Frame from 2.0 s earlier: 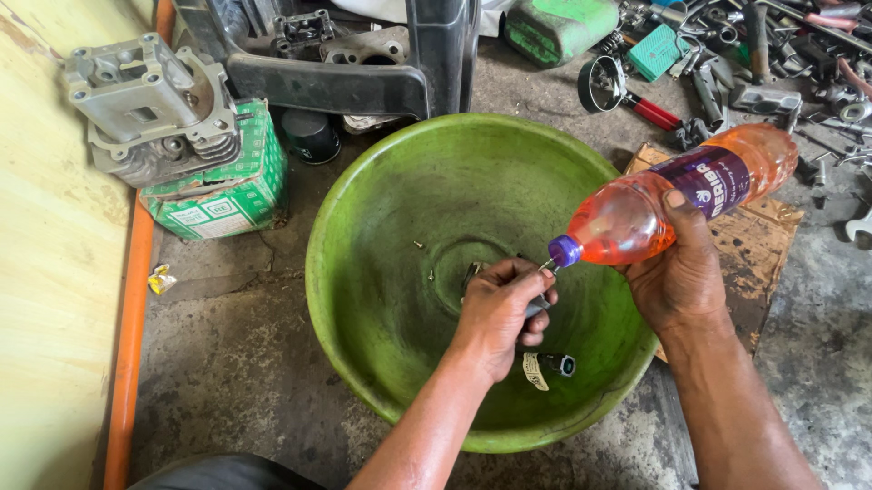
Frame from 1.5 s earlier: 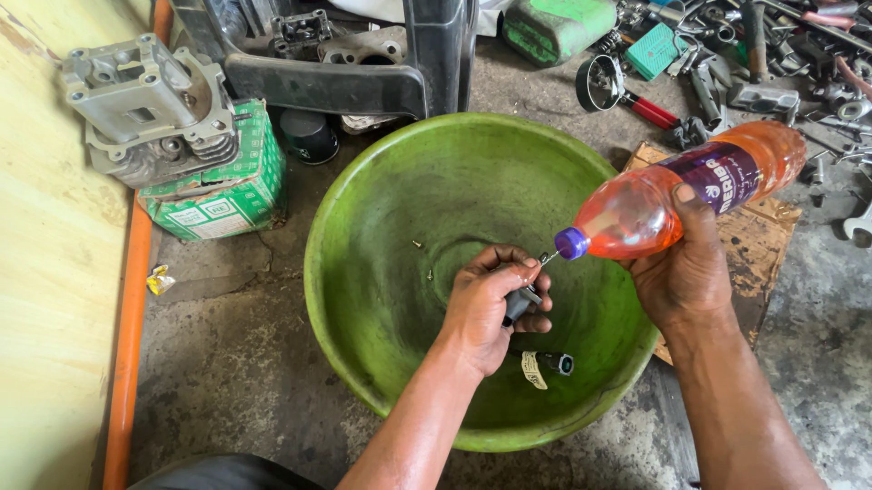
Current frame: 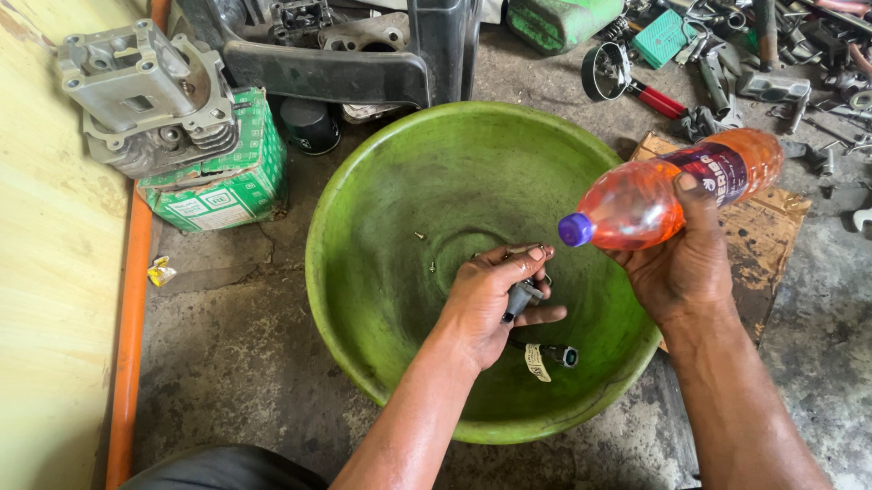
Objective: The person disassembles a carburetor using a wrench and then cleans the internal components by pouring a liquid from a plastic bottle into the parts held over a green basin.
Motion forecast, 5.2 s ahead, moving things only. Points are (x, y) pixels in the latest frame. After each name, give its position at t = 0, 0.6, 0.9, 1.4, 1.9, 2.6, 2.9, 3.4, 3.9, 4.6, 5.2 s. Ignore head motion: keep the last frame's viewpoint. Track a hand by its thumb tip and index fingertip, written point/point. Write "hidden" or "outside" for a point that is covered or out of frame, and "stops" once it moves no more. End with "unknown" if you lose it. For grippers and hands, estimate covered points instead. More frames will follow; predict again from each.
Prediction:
small black carburetor part with metal pin: (520, 298) (529, 297) (544, 291) (534, 281) (524, 285) (537, 298) (536, 294) (536, 299) (537, 296) (533, 277) (527, 275)
left hand: (537, 250)/(551, 256) (534, 244)/(541, 266) (559, 256)/(564, 258) (539, 251)/(542, 230) (528, 263)/(537, 245) (542, 255)/(558, 267) (537, 255)/(545, 257) (553, 254)/(549, 271) (548, 255)/(552, 270) (542, 279)/(526, 267) (540, 273)/(523, 263)
right hand: (687, 177)/(641, 172) (673, 181)/(640, 173) (689, 178)/(639, 172) (716, 170)/(653, 164) (702, 172)/(650, 167) (682, 178)/(648, 169) (677, 180)/(644, 169) (681, 177)/(651, 168) (683, 175)/(652, 164) (678, 178)/(646, 165) (670, 180)/(645, 166)

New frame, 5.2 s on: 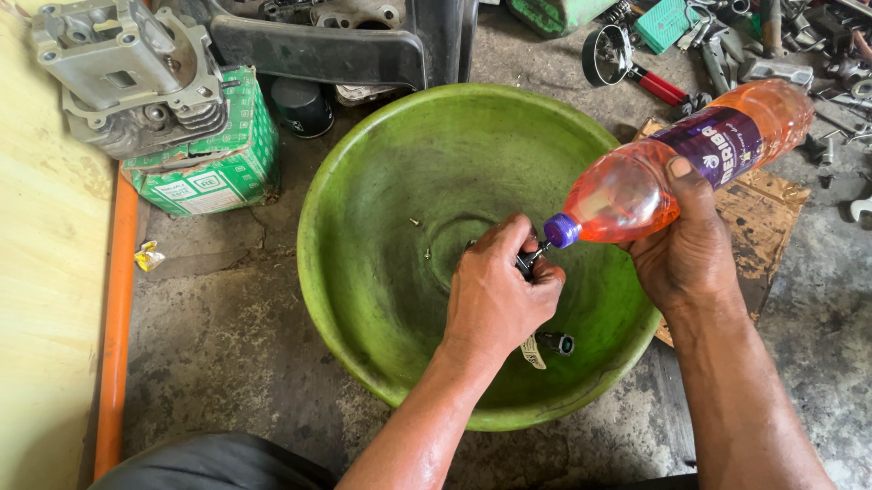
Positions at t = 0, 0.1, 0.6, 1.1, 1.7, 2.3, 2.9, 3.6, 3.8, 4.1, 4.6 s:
small black carburetor part with metal pin: (527, 261) (528, 260) (527, 253) (517, 247) (538, 257) (544, 259) (537, 254) (525, 262) (513, 260) (505, 236) (541, 264)
left hand: (541, 259)/(524, 248) (541, 260)/(524, 250) (557, 249)/(533, 245) (540, 242)/(526, 249) (556, 259)/(536, 215) (542, 265)/(546, 167) (536, 260)/(545, 172) (525, 214)/(534, 242) (506, 204)/(528, 245) (530, 233)/(515, 229) (536, 216)/(550, 229)
right hand: (678, 164)/(651, 150) (680, 164)/(650, 149) (702, 159)/(648, 148) (737, 147)/(664, 141) (720, 154)/(660, 142) (696, 161)/(659, 148) (685, 165)/(656, 154) (707, 156)/(651, 151) (716, 154)/(658, 149) (691, 163)/(655, 149) (670, 164)/(641, 154)

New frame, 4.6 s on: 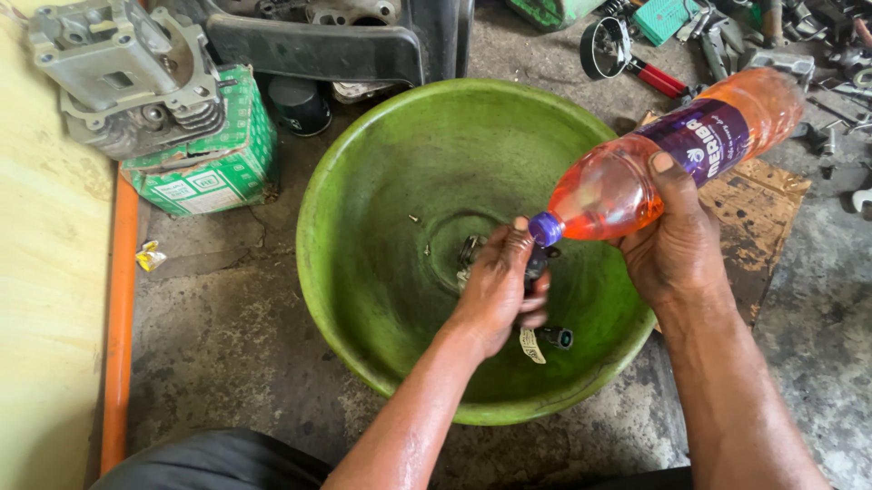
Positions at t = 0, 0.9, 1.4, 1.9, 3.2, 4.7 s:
small black carburetor part with metal pin: (535, 261) (519, 238) (516, 227) (547, 265) (525, 276) (521, 254)
left hand: (530, 213)/(545, 226) (501, 225)/(532, 227) (524, 233)/(513, 220) (537, 238)/(558, 240) (533, 246)/(532, 246) (542, 247)/(534, 240)

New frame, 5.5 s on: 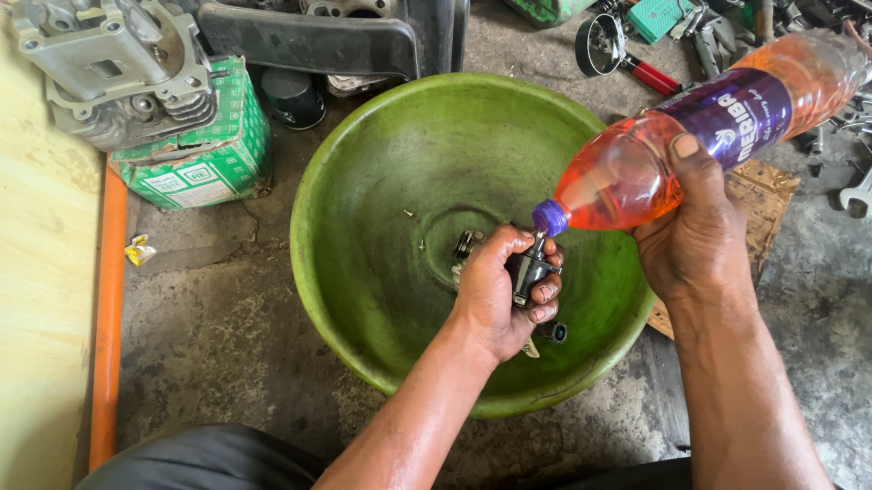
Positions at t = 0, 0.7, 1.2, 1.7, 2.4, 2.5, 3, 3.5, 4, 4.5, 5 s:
left hand: (526, 235)/(544, 250) (527, 238)/(535, 235) (541, 234)/(542, 240) (544, 242)/(543, 241) (534, 232)/(542, 242) (540, 236)/(541, 242) (534, 232)/(541, 241) (524, 230)/(540, 241) (529, 237)/(535, 246) stops

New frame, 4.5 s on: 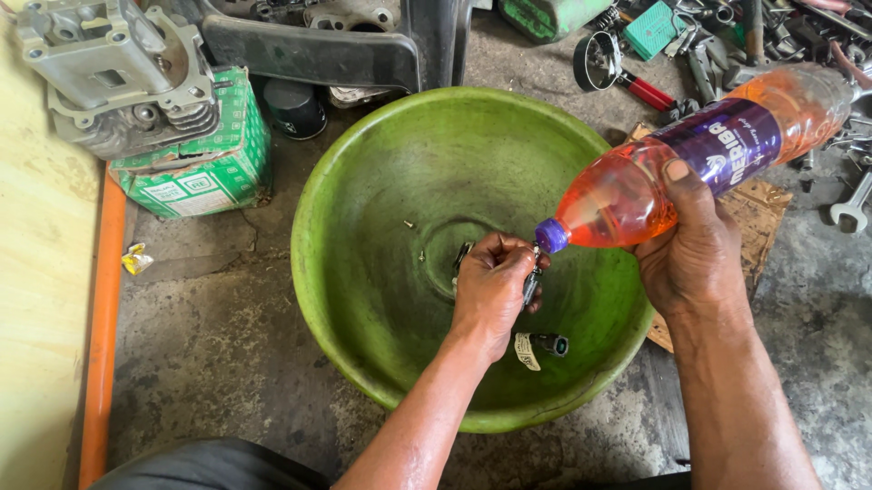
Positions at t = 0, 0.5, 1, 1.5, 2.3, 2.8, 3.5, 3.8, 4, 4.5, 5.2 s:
small black carburetor part with metal pin: (531, 284) (531, 283) (529, 262) (528, 259) (523, 286) (527, 272) (525, 292) (524, 275) (528, 276) (526, 283) (521, 286)
left hand: (531, 251)/(532, 253) (531, 249)/(533, 250) (538, 259)/(524, 247) (532, 259)/(522, 248) (521, 254)/(539, 261) (552, 255)/(553, 260) (530, 245)/(541, 240) (534, 257)/(543, 234) (544, 257)/(543, 245) (527, 240)/(523, 246) (518, 253)/(529, 264)

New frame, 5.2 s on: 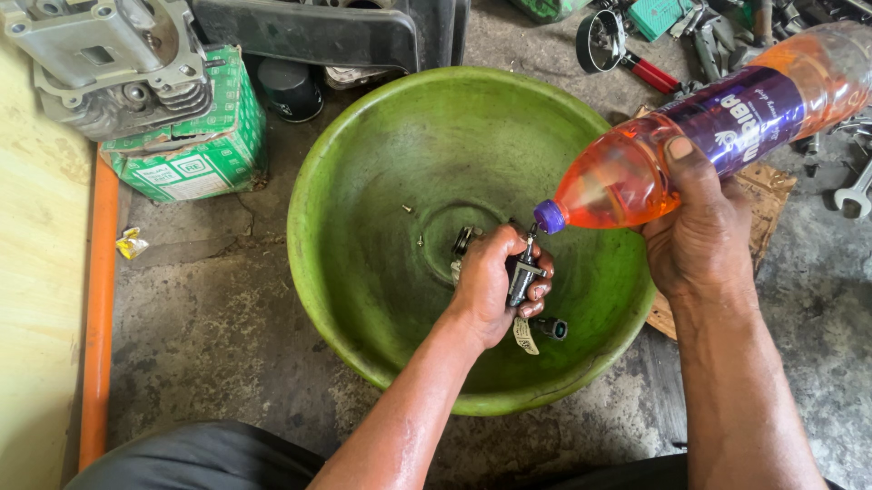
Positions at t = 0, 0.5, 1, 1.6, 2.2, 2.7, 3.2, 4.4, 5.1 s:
plastic bottle of orange liquid with purple cap: (713, 129) (705, 129) (708, 129) (709, 129) (713, 130) (719, 125) (716, 122) (788, 138) (825, 128)
small black carburetor part with metal pin: (523, 274) (523, 274) (519, 271) (519, 271) (531, 258) (537, 250) (514, 220) hidden (427, 237)
left hand: (520, 240)/(531, 251) (520, 238)/(530, 253) (516, 234)/(527, 247) (517, 234)/(527, 245) (539, 234)/(532, 227) (532, 218)/(542, 226) (531, 235)/(511, 211) (438, 245)/(459, 210) (409, 260)/(418, 220)
right hand: (682, 145)/(668, 125) (676, 147)/(662, 125) (682, 147)/(676, 128) (680, 147)/(677, 128) (682, 146)/(676, 124) (684, 149)/(684, 122) (677, 149)/(685, 119) outside/(804, 115) outside/(833, 102)

